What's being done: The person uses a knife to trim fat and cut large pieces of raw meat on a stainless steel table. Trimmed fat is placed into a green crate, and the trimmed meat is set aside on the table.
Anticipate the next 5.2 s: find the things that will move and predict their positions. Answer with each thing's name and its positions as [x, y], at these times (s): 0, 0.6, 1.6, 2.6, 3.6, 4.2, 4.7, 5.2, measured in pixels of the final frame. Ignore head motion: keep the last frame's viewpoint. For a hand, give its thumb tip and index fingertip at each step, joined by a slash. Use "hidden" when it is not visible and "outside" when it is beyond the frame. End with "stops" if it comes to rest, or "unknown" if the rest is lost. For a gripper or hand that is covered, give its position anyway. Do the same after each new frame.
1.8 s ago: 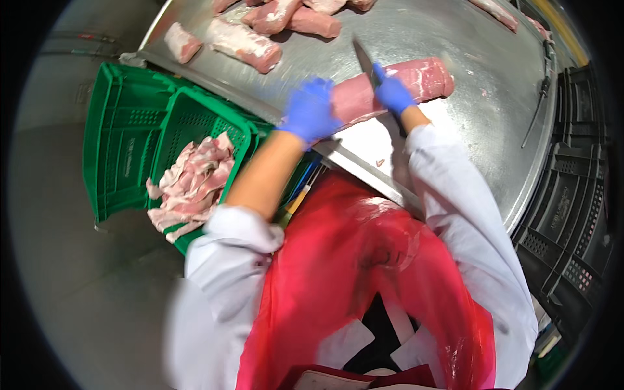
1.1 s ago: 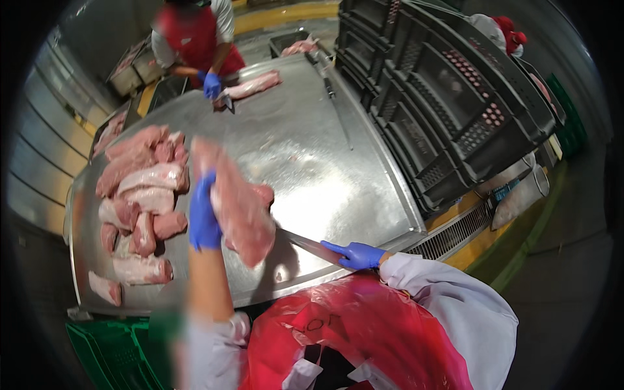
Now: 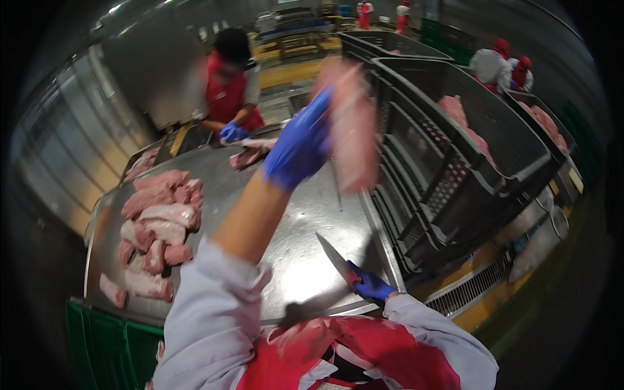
black-handled butcher knife: [343, 268] [311, 271] [320, 256] [270, 257] [290, 247] [252, 254] [245, 253] [264, 275]
long pork loin: [148, 285] [136, 274] [216, 268] [242, 255] [237, 265] [236, 268] [240, 266] [240, 263]
left hand: [324, 102]/[345, 94] [174, 283]/[170, 273] [255, 275]/[243, 253] [245, 264]/[243, 251] [253, 252]/[248, 258] [249, 254]/[248, 261] [240, 252]/[240, 256] [226, 252]/[227, 252]
right hand: [354, 285]/[351, 263] [325, 292]/[319, 269] [323, 276]/[325, 266] [274, 269]/[275, 249] [297, 261]/[295, 239] [264, 263]/[255, 249] [256, 261]/[244, 247] [271, 277]/[257, 266]

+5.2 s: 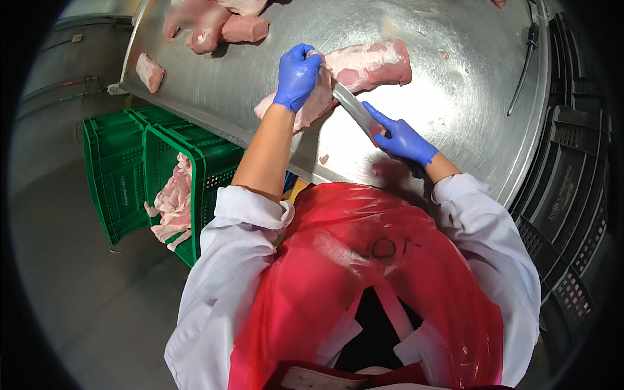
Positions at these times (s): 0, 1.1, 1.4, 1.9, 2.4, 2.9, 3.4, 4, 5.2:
black-handled butcher knife: [365, 117] [302, 131] [271, 131] [398, 73] [407, 63] [385, 101] [445, 100] [376, 79] [339, 96]
long pork loin: [334, 78] [310, 94] [313, 97] [313, 97] [318, 84] [322, 81] [321, 82] [334, 81] [326, 83]
strip of pork fat: [318, 70] [265, 90] [221, 128] [119, 210] hidden hidden hidden hidden hidden
left hand: [320, 55]/[321, 56] [254, 67]/[254, 74] [123, 113]/[126, 109] [111, 231]/[110, 236] [316, 78]/[310, 67] [325, 73]/[327, 67] [387, 59]/[377, 53] [364, 50]/[353, 55] [320, 15]/[322, 14]
right hand: [372, 126]/[360, 98] [294, 131]/[296, 96] [271, 142]/[266, 109] [393, 90]/[407, 59] [404, 86]/[418, 63] [383, 111]/[400, 82] [434, 124]/[459, 99] [376, 95]/[382, 63] [341, 105]/[339, 73]

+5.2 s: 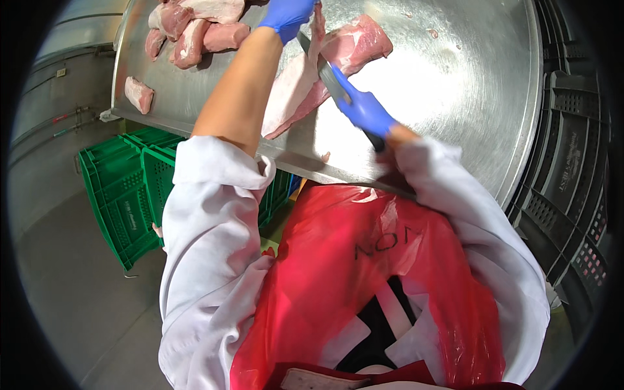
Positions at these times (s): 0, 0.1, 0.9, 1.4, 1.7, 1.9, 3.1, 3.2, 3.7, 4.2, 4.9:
black-handled butcher knife: [335, 88] [342, 95] [302, 88] [266, 90] [282, 139] [267, 122] [395, 148] [430, 122] [356, 51] [338, 101] [307, 100]
long pork loin: [322, 76] [324, 74] [295, 90] [242, 138] [230, 154] [210, 177] [320, 89] [320, 90] [326, 89] [319, 89] [307, 88]
strip of pork fat: [316, 39] [318, 35] [281, 64] [268, 95] [259, 118] [233, 126] hidden hidden hidden hidden hidden
strip of pork fat: hidden hidden hidden hidden hidden hidden hidden hidden hidden [313, 59] [285, 78]
left hand: [307, 7]/[309, 5] [310, 3]/[312, 2] outside [277, 3]/[279, 13] [337, 32]/[325, 40] [293, 48]/[278, 59] [292, 95]/[285, 84] [318, 73]/[306, 62] [341, 42]/[334, 52] [329, 24]/[325, 32] [314, 12]/[312, 16]
right hand: [339, 97]/[333, 64] [349, 103]/[344, 70] [308, 108]/[302, 78] [293, 132]/[290, 111] [279, 140]/[276, 130] [263, 129]/[262, 121] [407, 168]/[404, 125] [428, 146]/[438, 100] [359, 65]/[363, 38] [341, 108]/[342, 74] [307, 116]/[313, 82]

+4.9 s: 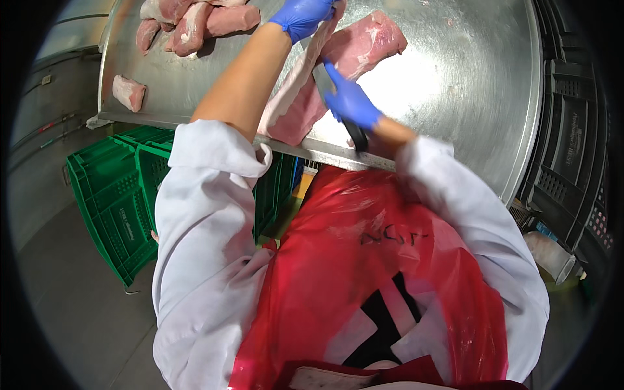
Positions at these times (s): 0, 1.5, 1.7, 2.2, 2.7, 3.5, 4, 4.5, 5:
black-handled butcher knife: [326, 86] [266, 149] [281, 125] [347, 104] [422, 156] [487, 166] [463, 120] [441, 104] [457, 125]
long pork loin: [331, 70] [316, 81] [316, 81] [319, 85] [325, 5] hidden hidden hidden hidden
trimmed pork loin end piece: hidden hidden hidden [362, 58] [362, 58] [460, 56] hidden hidden hidden
strip of pork fat: [307, 60] [147, 175] [114, 209] hidden hidden hidden hidden hidden hidden
left hand: outside [38, 253]/[40, 245] [72, 290]/[69, 290] [308, 103]/[285, 79] outside [470, 31]/[466, 12] [349, 7]/outside [201, 20]/[191, 22] [205, 25]/[205, 26]
right hand: [328, 102]/[330, 67] [273, 159]/[261, 125] [290, 131]/[274, 98] [360, 126]/[346, 88] [432, 180]/[433, 146] [480, 190]/[496, 166] [462, 151]/[472, 122] [444, 134]/[452, 104] [447, 155]/[464, 128]

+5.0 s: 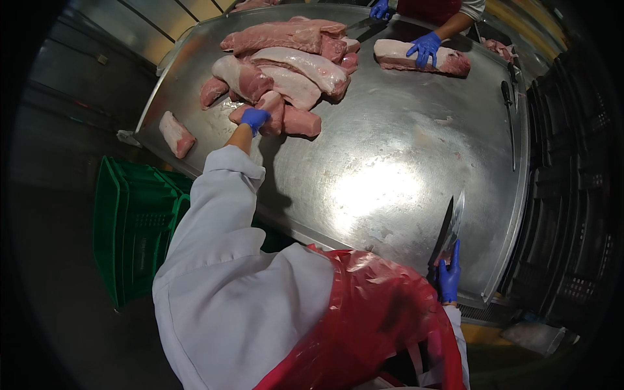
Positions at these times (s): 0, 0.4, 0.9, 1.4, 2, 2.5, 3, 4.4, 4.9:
black-handled butcher knife: [451, 239] [463, 239] [451, 236] [442, 236] [467, 227] [477, 201] [452, 208] [446, 203] [430, 228]
large fat-covered pork loin: [242, 78] [242, 78] [226, 80] [234, 97] [406, 206] [422, 201] [419, 189] stops
left hand: [270, 114]/[268, 113] [307, 108]/[300, 106] [248, 78]/[236, 90] [244, 111]/[246, 113] [370, 221]/[376, 191] [399, 208]/[408, 182] [406, 186]/[407, 170] [407, 197]/[407, 176] [404, 196]/[405, 173]
right hand: [441, 262]/[457, 241] [456, 265]/[470, 244] [445, 262]/[461, 241] [434, 258]/[450, 237] [459, 240]/[474, 222] [469, 216]/[487, 198] [444, 224]/[462, 205] [436, 219]/[453, 202] [425, 242]/[439, 224]

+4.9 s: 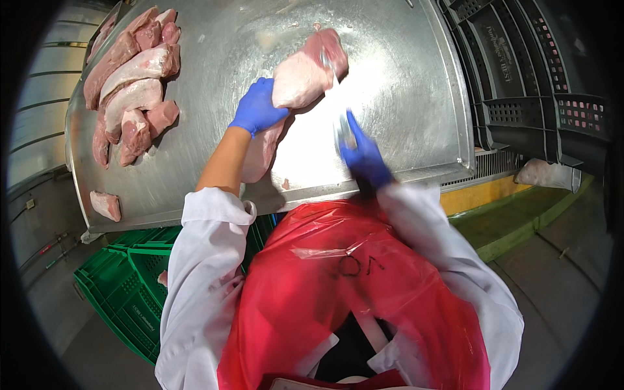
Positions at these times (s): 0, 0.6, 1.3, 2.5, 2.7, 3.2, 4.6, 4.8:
black-handled butcher knife: [340, 122] [371, 72] [309, 104] [292, 127] [278, 139] [230, 146] [327, 65] [338, 104]
large fat-covered pork loin: [288, 94] [278, 93] [282, 102] [238, 150] [222, 159] [216, 169] [272, 118] [275, 115]
strip of pork fat: hidden hidden hidden [234, 117] [216, 127] [198, 140] hidden hidden
left hand: [285, 108]/[273, 85] [310, 78]/[299, 86] [305, 55]/[297, 66] [220, 40]/[227, 33] [190, 50]/[195, 43] [177, 50]/[168, 51] [219, 155]/[206, 148] [237, 133]/[233, 132]
right hand: [344, 140]/[350, 111] [369, 93]/[379, 61] [310, 112]/[304, 84] [272, 125]/[266, 121] [265, 133]/[257, 129] [249, 157]/[242, 142] [336, 88]/[334, 57] [344, 116]/[341, 82]

